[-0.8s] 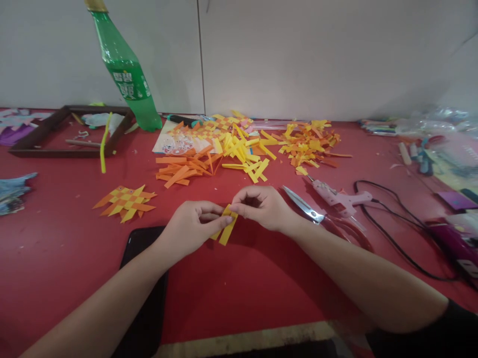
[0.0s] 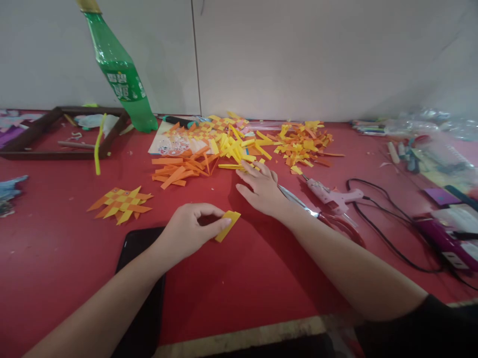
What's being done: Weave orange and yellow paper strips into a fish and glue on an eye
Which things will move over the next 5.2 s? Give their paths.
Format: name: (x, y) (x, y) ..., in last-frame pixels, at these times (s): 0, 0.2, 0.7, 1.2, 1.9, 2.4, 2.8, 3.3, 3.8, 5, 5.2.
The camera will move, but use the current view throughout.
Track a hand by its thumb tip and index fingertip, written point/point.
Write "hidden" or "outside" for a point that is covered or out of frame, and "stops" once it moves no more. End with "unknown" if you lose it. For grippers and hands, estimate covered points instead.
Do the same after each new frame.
folded yellow paper strip: (223, 225) (223, 223) (217, 224) (220, 220) (219, 214) (215, 210) (214, 216) (212, 222) (210, 230) stops
folded yellow paper strip: (229, 227) (228, 225) (223, 222) (225, 221) (234, 233) (226, 228) (226, 228) (230, 231) (232, 237) stops
folded yellow paper strip: hidden (249, 178) (233, 192) (243, 222) (242, 229) stops
left hand: (231, 219)/(228, 224) (230, 217)/(224, 224) (228, 215)/(223, 220) (227, 215)/(220, 220) (222, 221)/(215, 215) (211, 215)/(209, 217) (215, 216)/(221, 214) (222, 229)/(222, 230) (225, 229)/(222, 228) (229, 204)/(220, 196) (232, 210)/(220, 200)
right hand: (238, 185)/(234, 174) (242, 179)/(234, 168) (240, 177)/(242, 174) (236, 203)/(236, 200) (225, 214)/(228, 212) (234, 206)/(232, 208) (237, 216)/(234, 216) (233, 232)/(232, 215) (227, 221)/(226, 216) (237, 200)/(234, 178) (236, 197)/(234, 189)

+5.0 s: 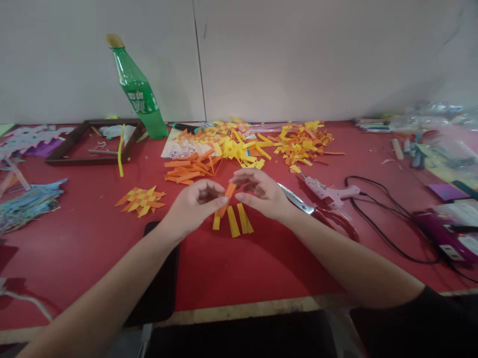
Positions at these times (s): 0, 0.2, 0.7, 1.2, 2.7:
folded orange paper strip: (226, 199) (229, 203) (241, 236) (261, 253) (222, 201)
left hand: (230, 198)/(222, 192) (232, 203)/(223, 195) (239, 231)/(242, 210) (249, 242)/(248, 222) (231, 204)/(222, 202)
right hand: (236, 195)/(234, 177) (235, 193)/(233, 186) (239, 214)/(243, 203) (233, 232)/(245, 223) (243, 215)/(244, 219)

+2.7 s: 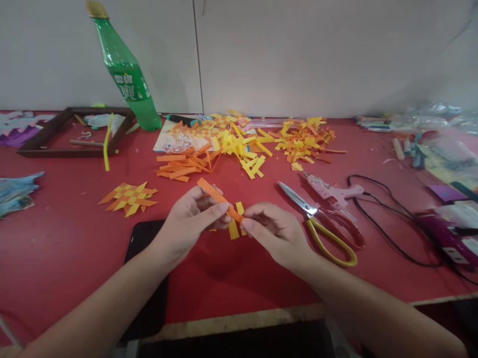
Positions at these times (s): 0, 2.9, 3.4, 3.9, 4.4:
folded orange paper strip: (220, 200) (226, 207) (231, 203) stops
pink hot glue gun: (333, 192) (304, 228) (293, 226) (292, 230) (292, 231)
left hand: (231, 204)/(221, 200) (226, 211)/(230, 196) (228, 217)/(239, 199) (223, 222)/(240, 202) (225, 221)/(241, 202)
right hand: (244, 216)/(245, 220) (279, 221)/(280, 219) (282, 217)/(279, 219) (283, 222)/(280, 222) (283, 224)/(281, 224)

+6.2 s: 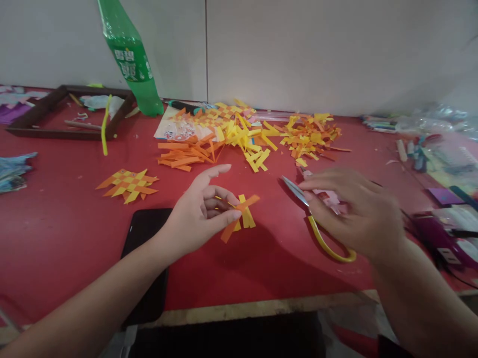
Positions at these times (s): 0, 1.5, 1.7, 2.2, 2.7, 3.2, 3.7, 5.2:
folded yellow paper strip: hidden (216, 211) (216, 211) (216, 211) (216, 211) (248, 194) (260, 206) (265, 217)
folded orange paper strip: (238, 213) (231, 180) (230, 185) (214, 182) (216, 190) (218, 184) (234, 193) (245, 210)
left hand: (239, 212)/(228, 170) (221, 187)/(219, 167) (219, 185)/(216, 166) (214, 179)/(205, 160) (220, 184)/(211, 164) (224, 191)/(219, 166) (240, 208)/(237, 184) (244, 227)/(254, 207)
right hand: (310, 194)/(303, 190) (230, 187)/(235, 187) (226, 185)/(230, 186) (237, 174)/(236, 170) (220, 197)/(223, 193) (239, 185)/(241, 177) (253, 201)/(251, 183) (251, 218)/(253, 189)

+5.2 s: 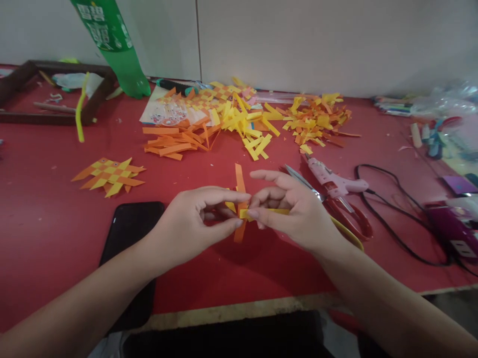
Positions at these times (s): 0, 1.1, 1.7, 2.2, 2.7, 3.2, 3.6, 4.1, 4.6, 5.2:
folded yellow paper strip: (265, 212) (270, 203) (276, 211) (275, 211) (275, 211) (277, 210) (277, 212) (281, 212) (278, 211) (276, 212)
folded orange paper strip: (242, 203) (242, 191) (244, 194) (245, 193) (245, 193) (247, 200) (246, 199) (245, 201) stops
left hand: (241, 222)/(252, 199) (243, 218)/(251, 190) (243, 221)/(255, 192) (242, 220)/(258, 195) (242, 220)/(259, 196) (250, 223)/(262, 193) (243, 217)/(257, 193) (242, 217)/(257, 195) (244, 213)/(239, 176) (245, 215)/(232, 195)
right hand: (248, 212)/(251, 179) (256, 216)/(256, 193) (248, 212)/(256, 216) (246, 213)/(257, 219) (246, 214)/(251, 212) (248, 212)/(255, 215) (249, 213)/(253, 215) (249, 211)/(253, 217) (248, 214)/(252, 215) (249, 215)/(252, 222)

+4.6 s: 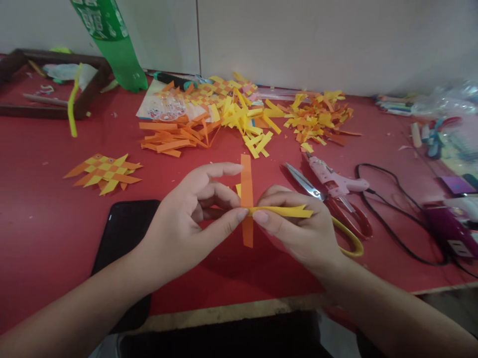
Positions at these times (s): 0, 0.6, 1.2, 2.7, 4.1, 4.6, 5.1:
folded yellow paper strip: (280, 211) (278, 212) (286, 225) (254, 228) (237, 204) stops
folded orange paper strip: (247, 201) (245, 203) (249, 203) (261, 195) (238, 171) (238, 172) (245, 178)
pink hot glue gun: (335, 182) (335, 182) (335, 182) (335, 182) (332, 181) (321, 193) (299, 217)
left hand: (245, 213)/(241, 174) (246, 215)/(233, 194) (247, 223)/(230, 205) (248, 210)/(233, 210) (224, 185)/(219, 185) (226, 186)/(218, 187) (228, 190)/(223, 193)
right hand: (249, 214)/(253, 214) (250, 215)/(253, 222) (249, 223)/(256, 229) (249, 209)/(252, 220) (346, 183)/(337, 177) unknown

